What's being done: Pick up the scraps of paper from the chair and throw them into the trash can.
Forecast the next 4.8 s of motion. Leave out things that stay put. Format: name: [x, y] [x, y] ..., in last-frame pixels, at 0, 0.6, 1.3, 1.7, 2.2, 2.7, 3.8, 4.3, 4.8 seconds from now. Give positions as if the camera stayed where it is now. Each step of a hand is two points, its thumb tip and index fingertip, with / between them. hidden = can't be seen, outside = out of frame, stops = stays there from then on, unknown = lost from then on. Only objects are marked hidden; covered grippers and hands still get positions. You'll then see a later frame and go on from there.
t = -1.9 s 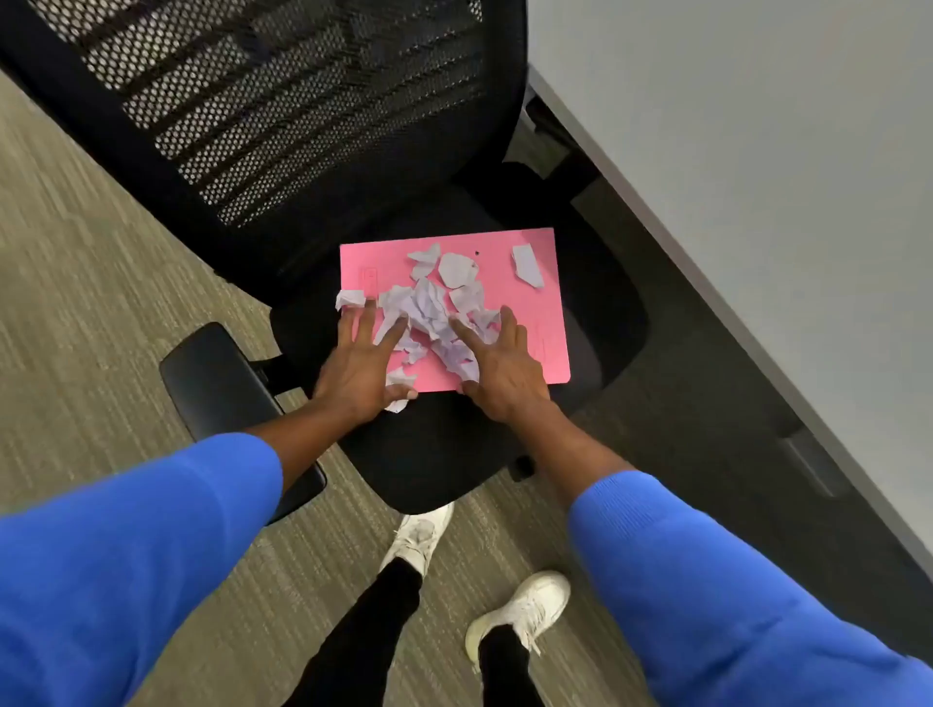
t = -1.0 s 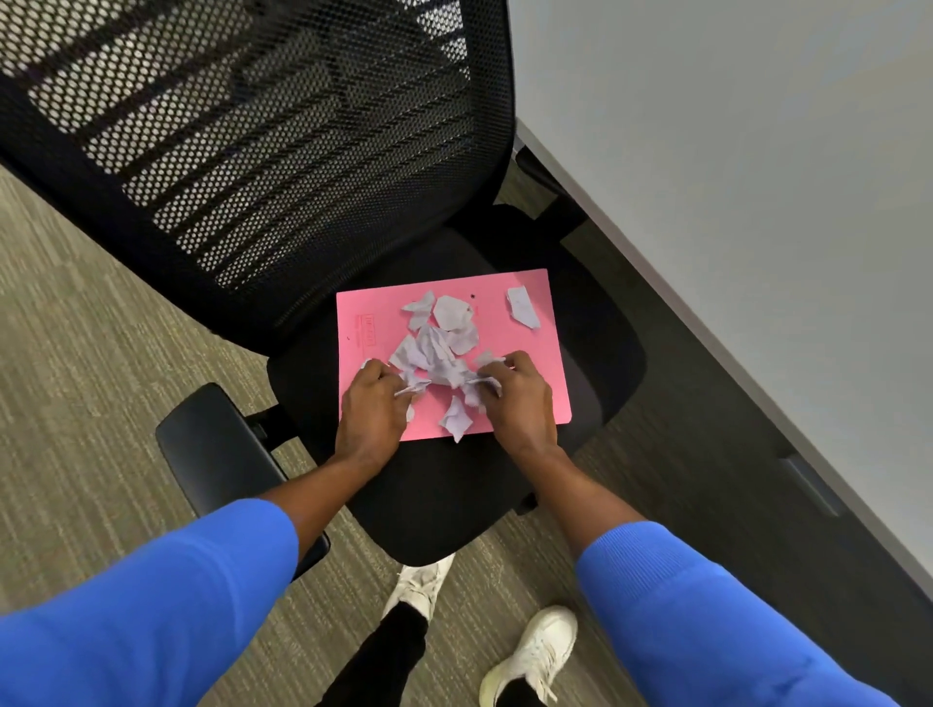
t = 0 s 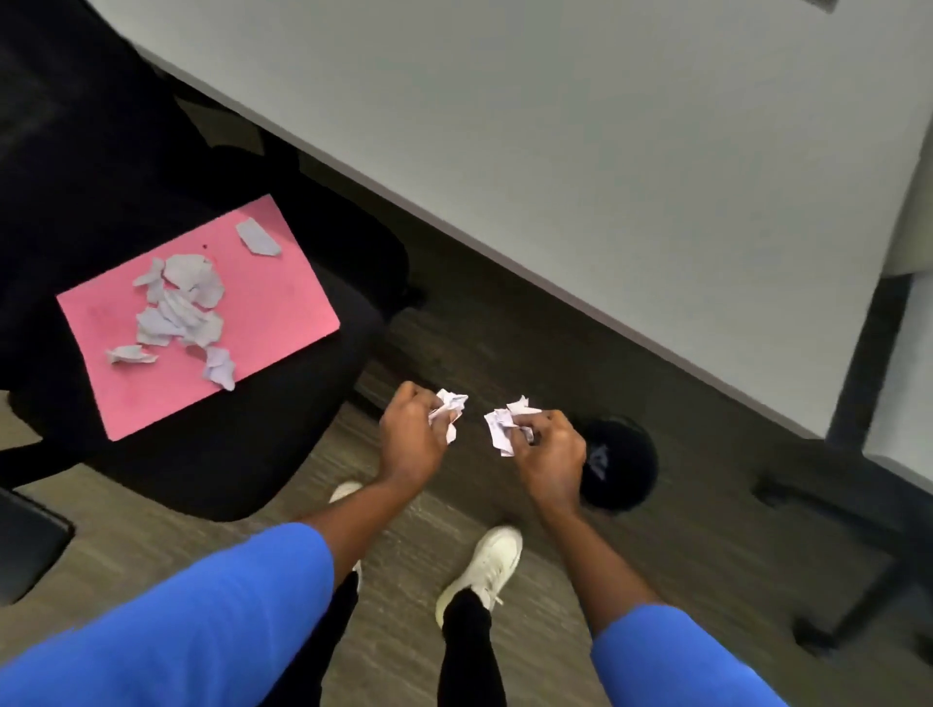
bunch of crumpled white paper scraps: [448, 410] [605, 454] [612, 448] hidden hidden hidden hidden hidden hidden
bunch of crumpled white paper scraps: [509, 424] [633, 472] [630, 458] hidden hidden hidden hidden hidden hidden
bunch of crumpled white paper scraps: [173, 321] [173, 321] [173, 321] [173, 321] [173, 321] [173, 321] [180, 338] [237, 343] [434, 386]
bunch of white paper scraps: [194, 277] [194, 277] [194, 277] [194, 277] [194, 277] [194, 277] [215, 304] [280, 308] [487, 392]
left hand: [450, 413]/[441, 416] [606, 454]/[590, 451] [631, 458]/[604, 448] [538, 437]/[524, 443] [306, 344]/[298, 352] [225, 353]/[107, 314] [172, 357]/[170, 349] [234, 361]/[231, 370] [431, 400]/[424, 402]
right hand: [514, 433]/[513, 423] [637, 476]/[640, 471] [652, 488]/[655, 489] [556, 426]/[562, 412] [335, 337]/[334, 309] [218, 335]/[166, 279] [234, 327]/[233, 319] [291, 338]/[293, 329] [486, 427]/[492, 420]

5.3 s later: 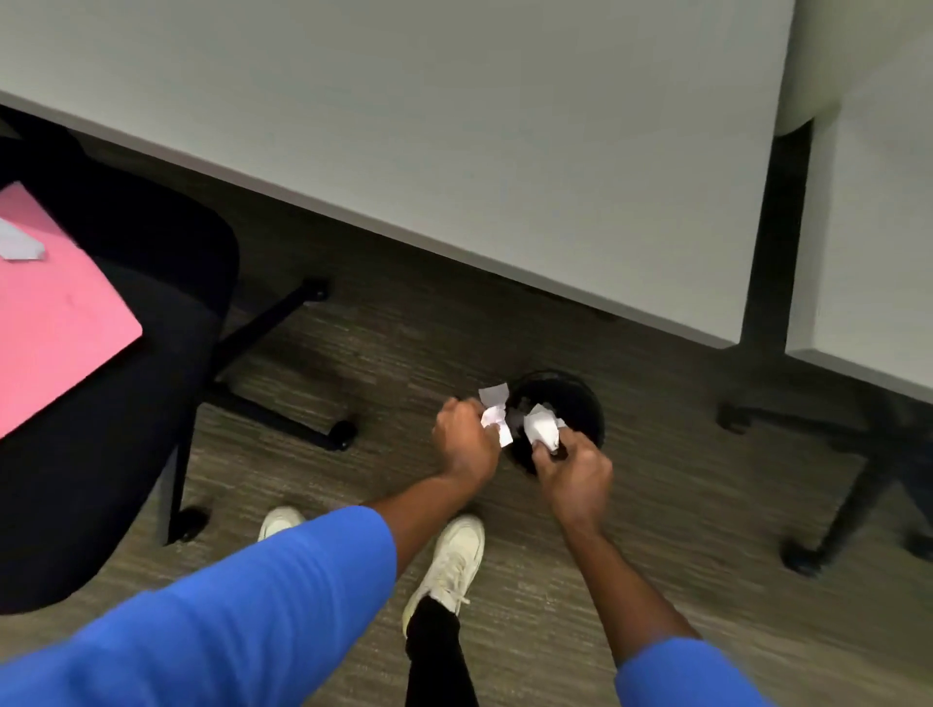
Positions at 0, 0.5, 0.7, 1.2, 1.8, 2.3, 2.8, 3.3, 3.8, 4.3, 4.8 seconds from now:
bunch of crumpled white paper scraps: [494, 414] [539, 419] [539, 420] [518, 420] hidden hidden hidden hidden hidden hidden hidden
bunch of white paper scraps: [542, 427] [574, 434] [563, 434] [537, 419] hidden hidden hidden hidden hidden hidden hidden
small twisted white paper scrap: outside outside outside outside outside outside outside outside [141, 340] [400, 395] [537, 433]
small flat white paper scrap: [17, 242] [17, 242] [17, 242] [17, 242] [17, 242] [17, 242] [1, 239] [112, 295] [221, 349] [457, 416] [575, 443]
left hand: [492, 419]/[481, 413] [544, 427]/[531, 420] [553, 449]/[542, 431] [510, 448]/[500, 445] [186, 378]/[179, 389] outside outside outside [147, 346]/[141, 342] [403, 395]/[395, 397] [536, 437]/[530, 430]
right hand: [537, 450]/[548, 443] [569, 442]/[580, 434] [565, 443]/[578, 437] [520, 434]/[537, 430] [221, 370]/[218, 345] [12, 307]/[12, 250] [14, 291]/outside [9, 294]/[9, 280] [218, 352]/[207, 337] [459, 409]/[461, 404] [584, 434]/[591, 432]

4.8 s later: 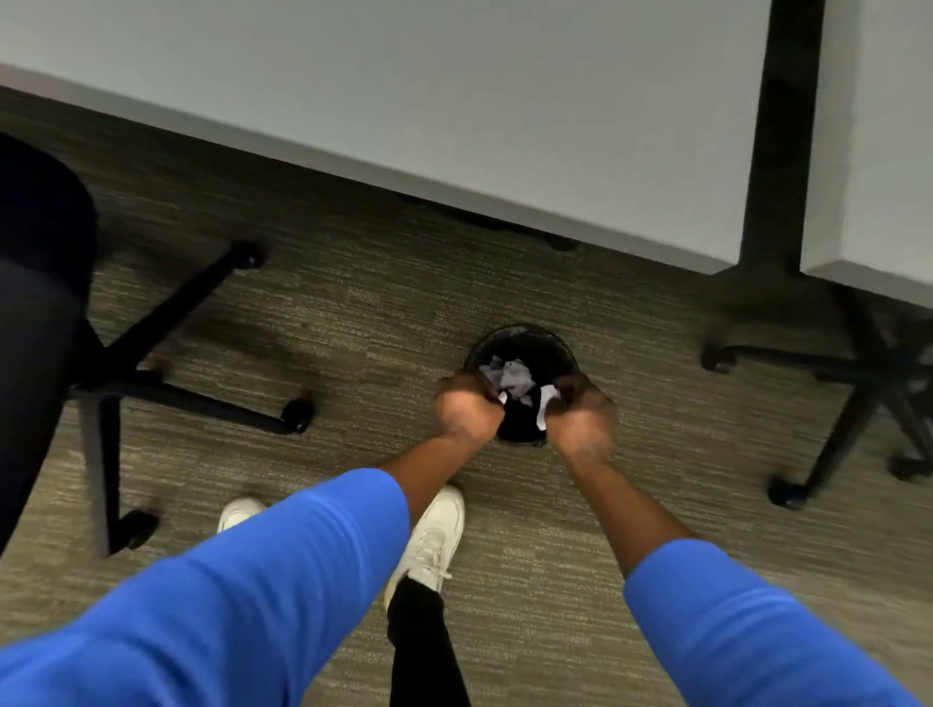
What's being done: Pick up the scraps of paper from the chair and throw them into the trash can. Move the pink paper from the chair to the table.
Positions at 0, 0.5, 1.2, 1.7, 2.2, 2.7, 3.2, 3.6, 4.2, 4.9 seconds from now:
left hand: [501, 402]/[494, 394] [483, 420]/[466, 386] [163, 360]/[146, 369] outside outside outside outside unknown
right hand: [555, 392]/[563, 390] [526, 406]/[550, 384] [231, 385]/[226, 370] outside outside outside outside unknown

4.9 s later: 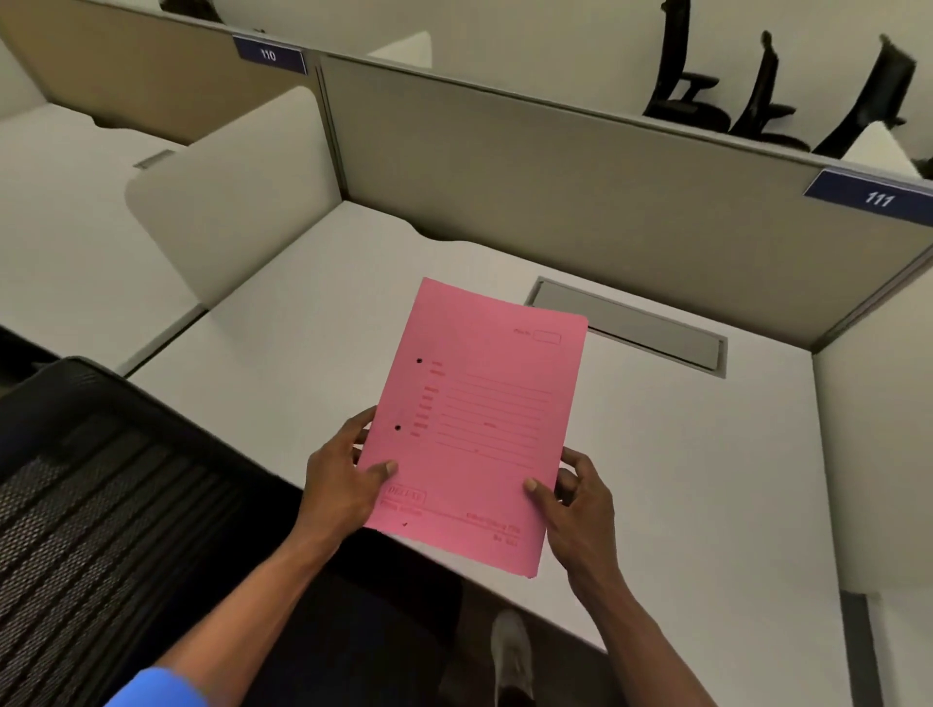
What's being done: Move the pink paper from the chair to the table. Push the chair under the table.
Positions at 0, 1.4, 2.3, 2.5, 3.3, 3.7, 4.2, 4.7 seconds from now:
pink paper folder: [477, 424] [489, 299] [490, 293] stops
left hand: [393, 459]/[379, 405] [444, 307]/[437, 290] [440, 297]/[435, 290] [440, 297]/[435, 290] [453, 353]/[437, 357] [432, 488]/[418, 485] outside outside
right hand: [530, 478]/[548, 456] [513, 329]/[520, 315] [512, 320]/[519, 307] [511, 319]/[519, 309] [509, 373]/[509, 364] [500, 491]/[499, 484] [489, 659]/[489, 645] outside

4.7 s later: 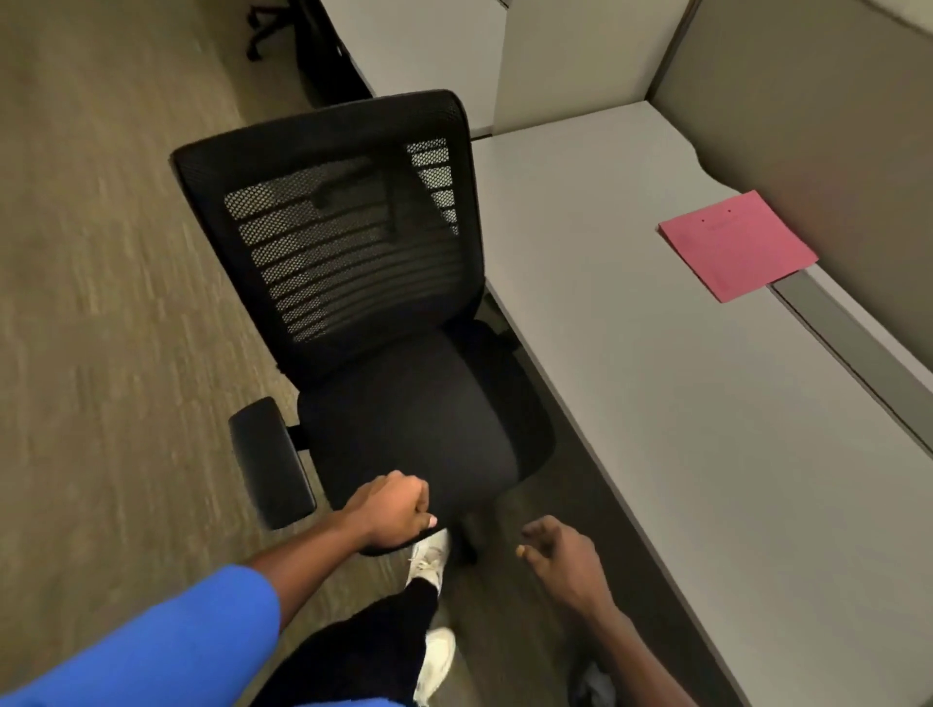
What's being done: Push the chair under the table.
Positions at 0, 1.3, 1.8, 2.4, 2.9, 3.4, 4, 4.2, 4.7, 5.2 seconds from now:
black mesh-back office chair: [386, 354] [386, 354] [386, 344] [362, 373] [326, 397] [333, 425] [336, 425] [334, 419] [355, 428] [397, 422]
left hand: [438, 521]/[421, 517] [215, 272]/[187, 253] [216, 178]/[224, 189] [151, 316]/[156, 316] [136, 450]/[144, 448] [109, 441]/[138, 430] [75, 325]/[121, 242] [44, 309]/[135, 255] [105, 337]/[192, 253] [203, 333]/[270, 253]
right hand: [519, 551]/[521, 535] [259, 506]/[306, 480] [238, 504]/[293, 472] [285, 576]/[360, 544] [243, 560]/[314, 509] [145, 581]/[181, 541] [38, 541]/[133, 513] [67, 523]/[150, 498] [142, 534]/[204, 504] [264, 521]/[316, 489]

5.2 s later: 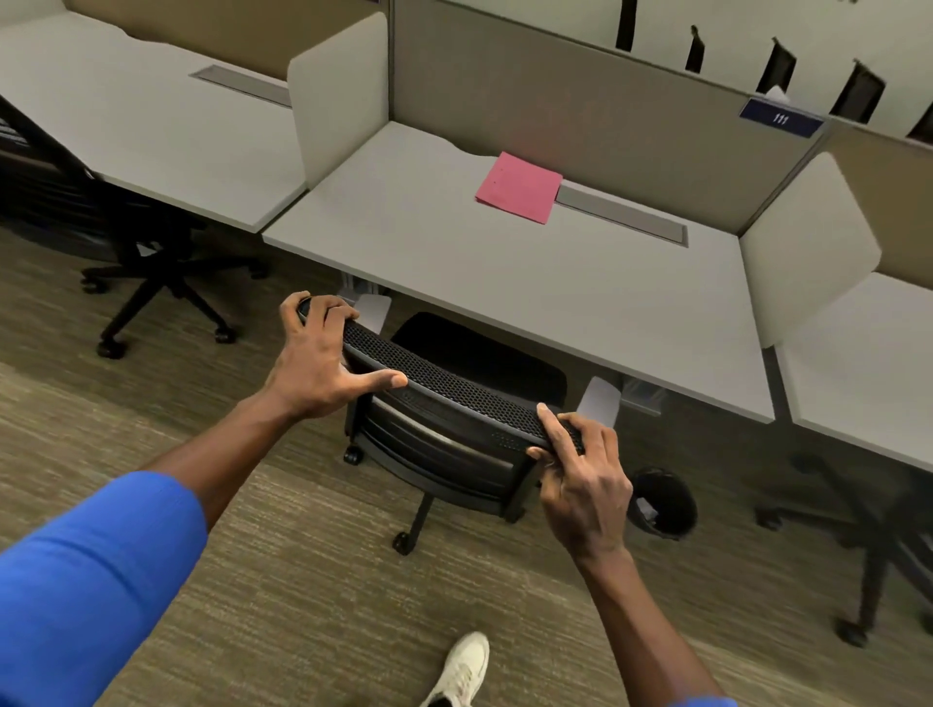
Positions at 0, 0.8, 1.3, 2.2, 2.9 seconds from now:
black mesh-back office chair: [445, 423] [544, 369] [557, 351] [555, 327] [554, 332]
left hand: [405, 376]/[356, 318] [517, 315]/[461, 285] [534, 294]/[475, 266] [538, 272]/[483, 248] [540, 276]/[483, 249]
right hand: [543, 445]/[548, 408] [631, 367]/[632, 335] [647, 337]/[641, 310] [638, 310]/[644, 293] [636, 308]/[659, 297]

